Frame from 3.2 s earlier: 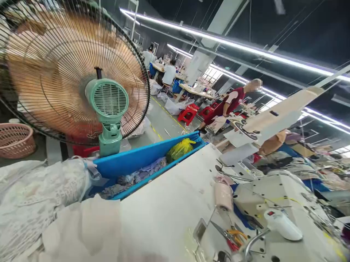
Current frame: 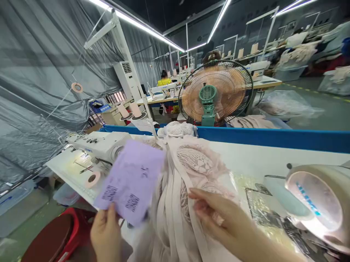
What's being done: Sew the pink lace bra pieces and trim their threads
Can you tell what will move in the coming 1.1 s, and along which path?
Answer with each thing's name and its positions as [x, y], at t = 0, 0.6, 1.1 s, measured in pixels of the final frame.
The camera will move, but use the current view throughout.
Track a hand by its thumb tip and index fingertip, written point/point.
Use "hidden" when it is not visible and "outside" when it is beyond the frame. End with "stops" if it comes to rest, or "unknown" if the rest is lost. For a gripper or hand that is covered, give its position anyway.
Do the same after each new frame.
purple paper ticket with QR codes: [131, 181] [91, 218] [113, 207]
black smartphone: [125, 249] [129, 196] hidden
left hand: [113, 205]/[113, 201] [67, 243]/[70, 240] [96, 214]/[99, 216]
right hand: [201, 208]/[190, 194] [122, 232]/[129, 200] unknown

